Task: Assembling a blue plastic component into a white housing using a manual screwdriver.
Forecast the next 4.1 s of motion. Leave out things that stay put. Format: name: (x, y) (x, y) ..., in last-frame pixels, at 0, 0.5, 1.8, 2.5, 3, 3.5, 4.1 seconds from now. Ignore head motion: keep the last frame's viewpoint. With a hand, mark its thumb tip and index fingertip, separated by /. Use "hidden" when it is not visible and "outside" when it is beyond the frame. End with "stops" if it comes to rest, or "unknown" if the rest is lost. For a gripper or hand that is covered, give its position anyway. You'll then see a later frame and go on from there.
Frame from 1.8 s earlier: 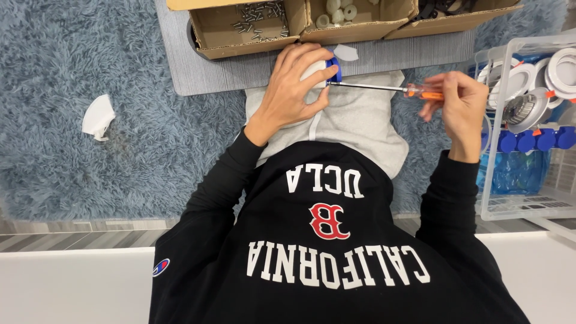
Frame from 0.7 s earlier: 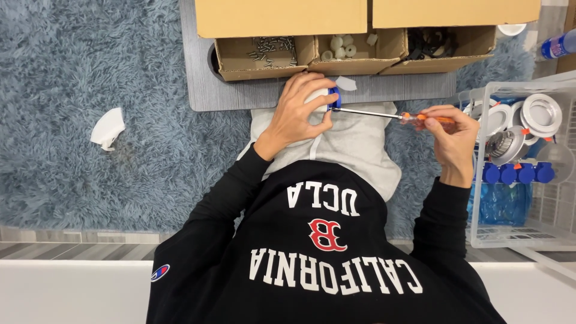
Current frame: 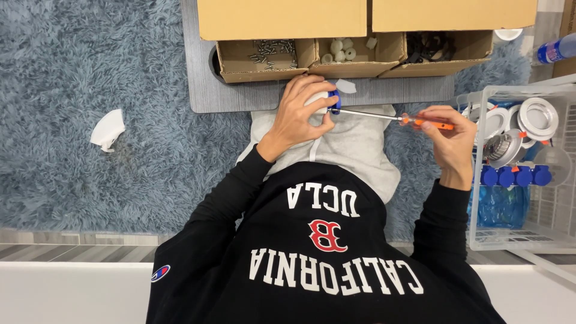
orange-handled screwdriver: (402, 120) (402, 120) (413, 117) (419, 122) (345, 148) (335, 149) (340, 149)
blue flip-lid socket with black back: (334, 102) (333, 101) (331, 83) (326, 83) (332, 97) (335, 93) (349, 96)
white plastic housing: (318, 103) (317, 103) (315, 86) (316, 90) stops
left hand: (328, 112)/(335, 102) (330, 112)/(335, 103) (330, 100)/(333, 97) (326, 101)/(327, 97) (298, 70)/(296, 67) (332, 113)/(341, 91) (348, 112)/(351, 101)
right hand: (422, 126)/(427, 116) (428, 122)/(428, 120) (434, 128)/(440, 120) (438, 135)/(449, 127) (365, 152)/(364, 140) (357, 148)/(355, 135) (359, 125)/(360, 112)

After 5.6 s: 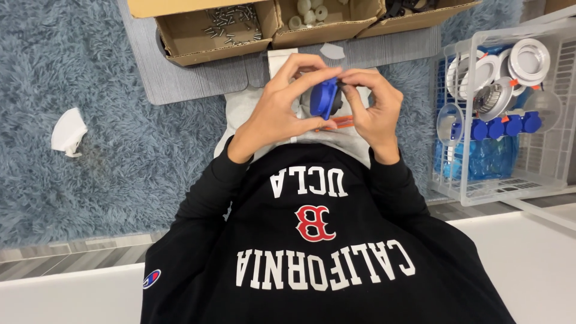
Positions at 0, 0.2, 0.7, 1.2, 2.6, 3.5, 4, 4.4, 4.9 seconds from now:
orange-handled screwdriver: (320, 125) (320, 125) (320, 125) (314, 124) (349, 111) (333, 111) (332, 109) (326, 120) (323, 120)
blue flip-lid socket with black back: (326, 98) (325, 97) (262, 67) (257, 65) (260, 91) (252, 75) stops
left hand: (336, 129)/(339, 73) (334, 119)/(328, 72) (288, 95)/(256, 34) (238, 73)/(251, 21) (254, 72)/(282, 74) (246, 57)/(264, 64) (245, 53)/(264, 60) stops
right hand: (343, 88)/(346, 81) (353, 87)/(356, 80) outside (329, 125)/(331, 113) (372, 108)/(375, 103) (351, 117)/(352, 100) (350, 109)/(353, 97) (350, 124)/(342, 105) (349, 121)/(339, 108)

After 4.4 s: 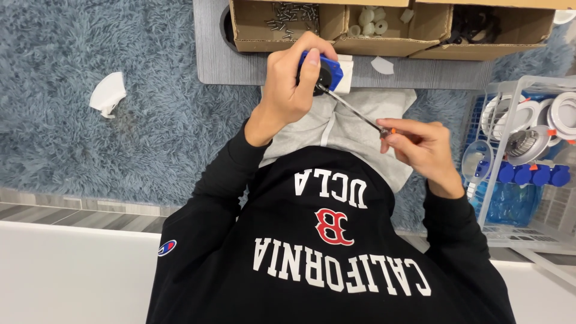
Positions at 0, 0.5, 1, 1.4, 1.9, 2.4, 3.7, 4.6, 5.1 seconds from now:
orange-handled screwdriver: (376, 127) (372, 127) (369, 126) (375, 127) (386, 123) (379, 124) (333, 129) (347, 130) (347, 130)
blue flip-lid socket with black back: (321, 73) (320, 71) (318, 68) (320, 67) (320, 66) (321, 67) (309, 55) (359, 97) (353, 103)
left hand: (317, 54)/(331, 62) (319, 52)/(332, 60) (317, 46)/(329, 59) (317, 42)/(330, 53) (317, 41)/(329, 55) (319, 41)/(330, 58) (325, 85)/(322, 29) (348, 87)/(366, 75) (341, 85)/(362, 100)
right hand: (387, 138)/(383, 119) (386, 136)/(379, 122) (388, 134)/(376, 123) (380, 140)/(381, 120) (385, 134)/(390, 117) (380, 134)/(386, 117) (344, 137)/(341, 125) (333, 110)/(370, 72) (414, 86)/(383, 90)

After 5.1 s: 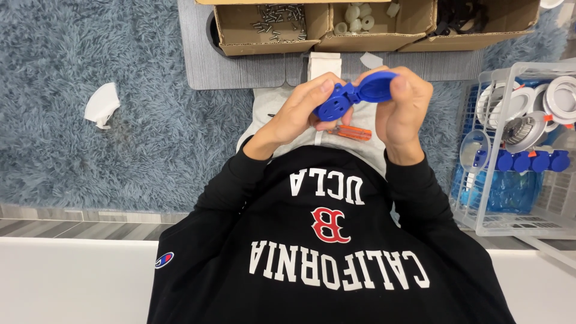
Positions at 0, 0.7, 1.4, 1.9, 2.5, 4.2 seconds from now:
blue flip-lid socket with black back: (342, 100) (346, 105) (343, 93) (344, 91) (344, 84) hidden
left hand: (327, 82)/(351, 96) (329, 92)/(351, 85) (342, 117)/(345, 69) (347, 116)/(346, 64) (346, 115)/(341, 56) unknown
right hand: (402, 79)/(372, 84) (331, 129)/(356, 77) (366, 101)/(372, 64) (361, 99)/(367, 82) (355, 104)/(362, 81) (339, 94)/(348, 69)

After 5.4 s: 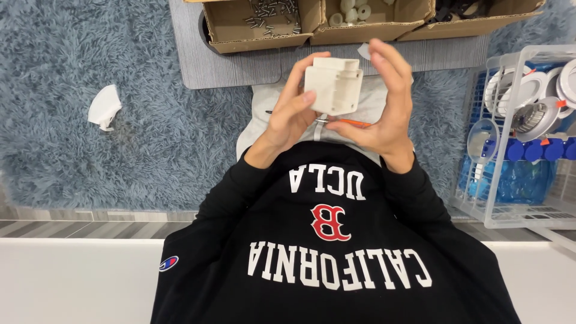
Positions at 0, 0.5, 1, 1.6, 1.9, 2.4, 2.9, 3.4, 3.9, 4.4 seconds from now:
white plastic housing: (333, 86) (333, 87) (328, 78) (333, 70) (331, 65) stops
left hand: (313, 101)/(324, 55) (307, 91)/(335, 54) (335, 108)/(314, 48) (335, 92)/(321, 51) (334, 87)/(322, 47) (334, 88)/(321, 47) stops
right hand: (319, 121)/(371, 57) (325, 112)/(356, 65) (334, 117)/(365, 55) (362, 76)/(366, 58) (381, 73)/(376, 72) (348, 71)/(341, 66) (346, 73)/(336, 69) (336, 80)/(327, 75) stops

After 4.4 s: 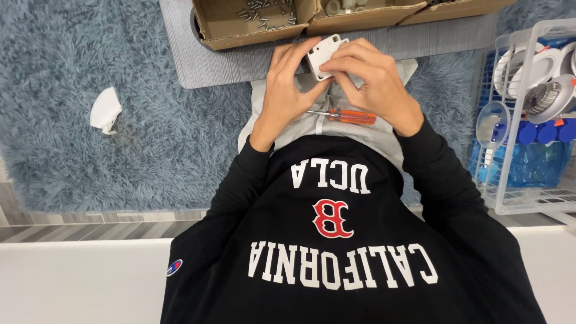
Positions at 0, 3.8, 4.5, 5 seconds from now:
left hand: (330, 82)/(319, 41) (331, 77)/(332, 66) (325, 88)/(330, 52) (329, 71)/(336, 48)
right hand: (335, 75)/(324, 69) outside (350, 91)/(359, 42) (337, 84)/(349, 40)

